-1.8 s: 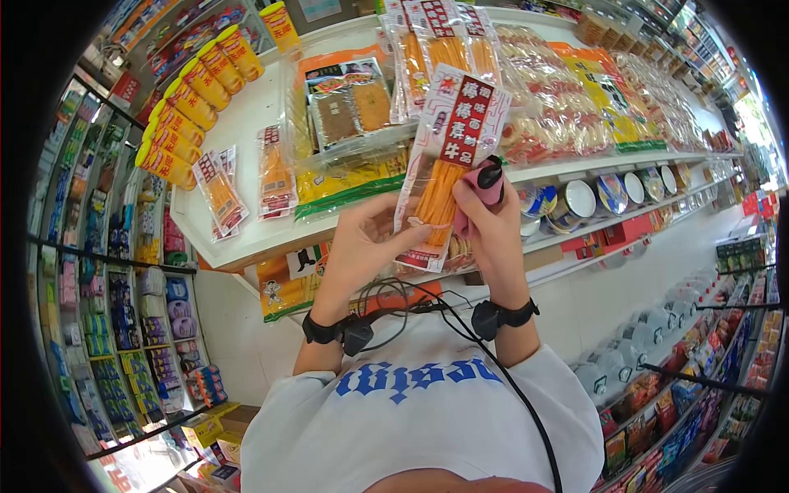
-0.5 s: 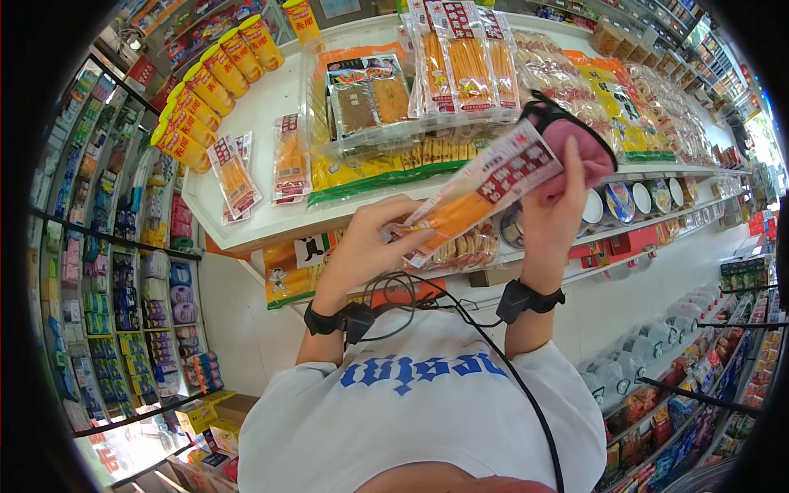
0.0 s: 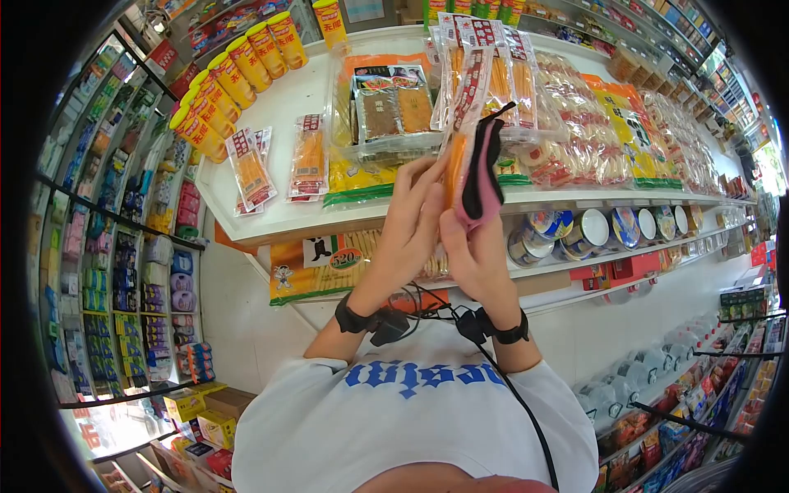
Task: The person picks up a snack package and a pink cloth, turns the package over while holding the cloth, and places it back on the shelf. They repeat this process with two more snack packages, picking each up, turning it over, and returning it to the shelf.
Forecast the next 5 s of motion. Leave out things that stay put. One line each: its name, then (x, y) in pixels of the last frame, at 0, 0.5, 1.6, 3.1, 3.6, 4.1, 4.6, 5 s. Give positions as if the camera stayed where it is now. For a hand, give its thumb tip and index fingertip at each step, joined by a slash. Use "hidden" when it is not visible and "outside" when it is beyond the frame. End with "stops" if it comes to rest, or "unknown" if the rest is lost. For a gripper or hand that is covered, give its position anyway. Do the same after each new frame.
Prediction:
pink cloth with black trim: (483, 173) (443, 202) (487, 195) (441, 224) (430, 242) (409, 236) (441, 215) (461, 209)
clear packet of orange snack sticks: (464, 136) (393, 138) (443, 152) (398, 258) (364, 283) (320, 280) (230, 188) (226, 193)
left hand: (441, 191)/(440, 153) (358, 149)/(398, 144) (438, 199)/(422, 163) (378, 269)/(386, 246) (327, 290)/(331, 272) (289, 287)/(294, 271) (218, 219)/(222, 214) (215, 226)/(219, 219)
right hand: (443, 214)/(464, 155) (411, 227)/(429, 180) (455, 199)/(466, 166) (434, 246)/(430, 222) (413, 268)/(407, 238) (393, 259)/(399, 231) (432, 218)/(449, 194) (454, 206)/(465, 189)

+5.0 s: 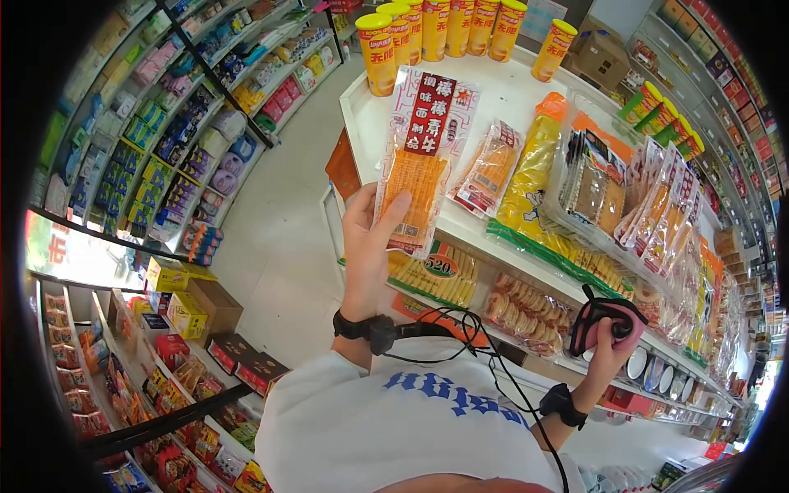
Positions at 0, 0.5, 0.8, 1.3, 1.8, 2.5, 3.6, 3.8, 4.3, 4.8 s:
pink cloth with black trim: (605, 324) (594, 325) (614, 355) (686, 345) (672, 372) (680, 315) (638, 318) (632, 314) (644, 336) (687, 337)
clear packet of orange snack sticks: (420, 158) (557, 225) (601, 266) (701, 299) (687, 290) stops
clear packet of orange snack sticks: (672, 219) (672, 219) (672, 219) (672, 219) (671, 223) (674, 263) (642, 217) (648, 235) (646, 292) (625, 320)
left hand: (404, 194)/(402, 184) (563, 291)/(561, 263) (602, 323)/(606, 297) (626, 295)/(626, 287) (673, 241)/(657, 224) (667, 296)/(670, 273) (623, 288)/(623, 263) (628, 299)/(631, 274) (605, 334)/(614, 313) (580, 347)/(589, 329)
right hand: (603, 319)/(617, 311) (585, 325)/(586, 308) (598, 353)/(612, 335) (691, 330)/(689, 332) (682, 375)/(673, 379) (658, 328)/(669, 306) (640, 341)/(641, 308) (614, 324)/(626, 301) (642, 327)/(649, 311) (691, 334)/(693, 322)

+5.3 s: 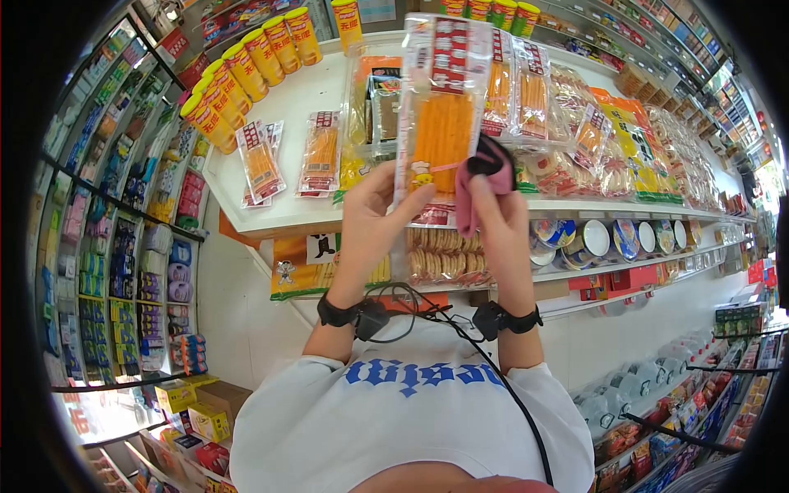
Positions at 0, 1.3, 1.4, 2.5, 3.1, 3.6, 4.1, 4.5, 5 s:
pink cloth with black trim: (485, 180) (465, 204) (474, 194) (443, 222) (508, 195) (511, 192) (529, 185) (574, 177) (480, 211)
clear packet of orange snack sticks: (440, 121) (433, 126) (434, 122) (426, 135) (483, 188) (488, 179) (490, 190) (478, 211) (464, 167)
left hand: (428, 191)/(421, 166) (427, 183)/(421, 165) (426, 182)/(416, 161) (424, 186)/(410, 159) (457, 240)/(460, 213) (456, 233)/(456, 203) (451, 243)/(455, 216) (421, 245)/(429, 220) (442, 228)/(442, 202)
right hand: (472, 181)/(463, 173) (441, 206)/(443, 202) (449, 202)/(447, 194) (449, 220)/(450, 189) (521, 178)/(520, 163) (523, 168)/(527, 154) (542, 167)/(546, 154) (599, 176)/(597, 163) (490, 190)/(482, 178)

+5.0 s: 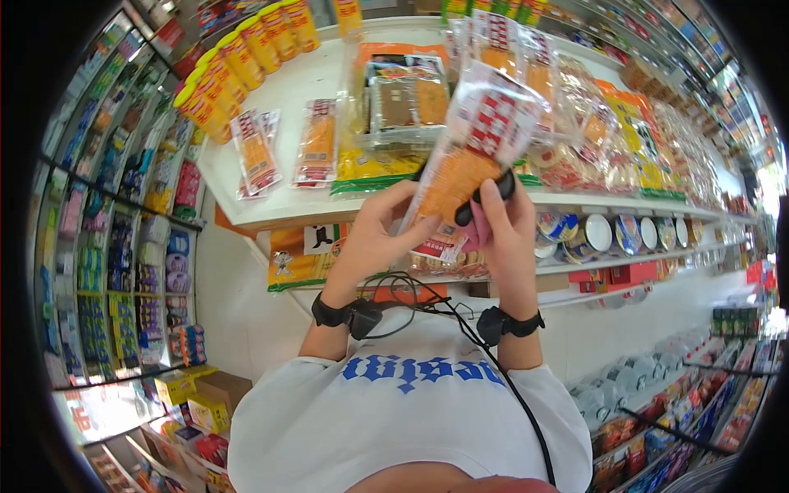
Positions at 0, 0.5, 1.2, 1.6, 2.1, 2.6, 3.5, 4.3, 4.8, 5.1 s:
pink cloth with black trim: (485, 207) (518, 197) (551, 198) (566, 208) (571, 214) (567, 210) (559, 202) (563, 210) (565, 212) (571, 211)
clear packet of orange snack sticks: (469, 160) (246, 122) (285, 147) (285, 147) (285, 144) (268, 144) (271, 143) (248, 136) (253, 134) (260, 130)
left hand: (445, 224)/(445, 197) (247, 162)/(246, 154) (255, 146)/(239, 138) (374, 95)/(375, 87) (296, 166)/(286, 152) (271, 166)/(257, 151) (289, 151)/(286, 135) (281, 168)/(283, 156) (280, 158)/(274, 145) (202, 141)/(209, 133)
right hand: (495, 185)/(487, 172) (543, 180)/(538, 178) (583, 199)/(570, 181) (617, 222)/(584, 193) (613, 226)/(589, 201) unknown

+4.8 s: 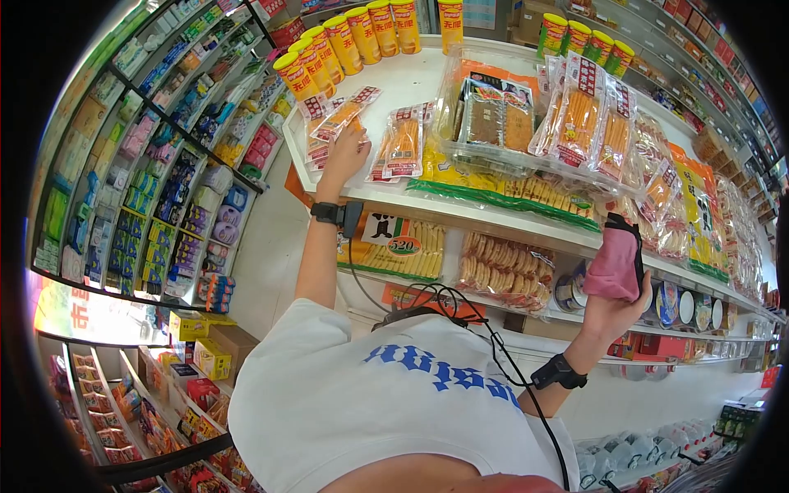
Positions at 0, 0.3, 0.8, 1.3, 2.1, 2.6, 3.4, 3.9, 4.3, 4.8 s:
left hand: (366, 143)/(362, 130) (312, 101)/(319, 96) (185, 420)/(152, 424) (209, 388)/(160, 388) (207, 366)/(162, 362) (212, 378)/(165, 377) (200, 389)/(155, 388) (196, 390)/(153, 390) (193, 396)/(153, 395) (169, 399)/(136, 385)

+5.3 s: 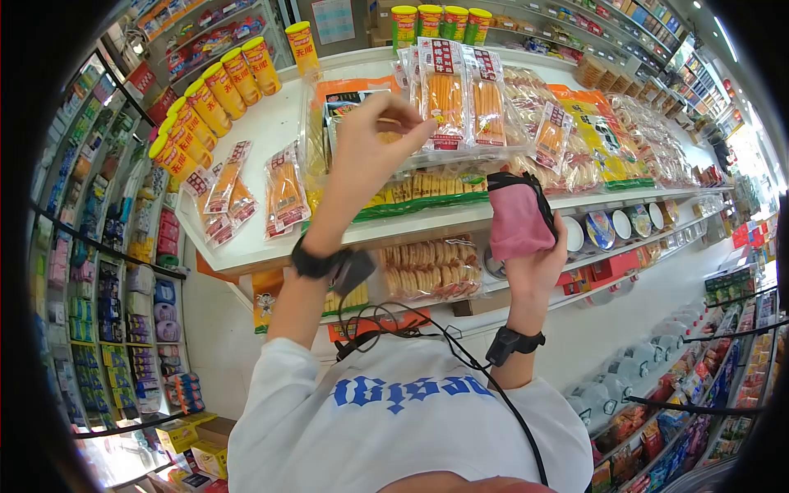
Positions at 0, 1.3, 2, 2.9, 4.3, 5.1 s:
pink cloth with black trim: (521, 217) (440, 225) (422, 205) (358, 206) (423, 229) (465, 197)
clear packet of orange snack sticks: (444, 95) (450, 125) (381, 169) (345, 165) (357, 155) (325, 152)
left hand: (428, 127)/(418, 119) (427, 184)/(410, 144) (384, 208)/(366, 160) (316, 171)/(337, 151) (288, 161)/(355, 131) (339, 181)/(313, 141)
right hand: (559, 215)/(537, 194) (437, 211)/(437, 193) (420, 220)/(425, 181) (358, 257)/(350, 193) (383, 230)/(391, 197) (467, 204)/(471, 185)

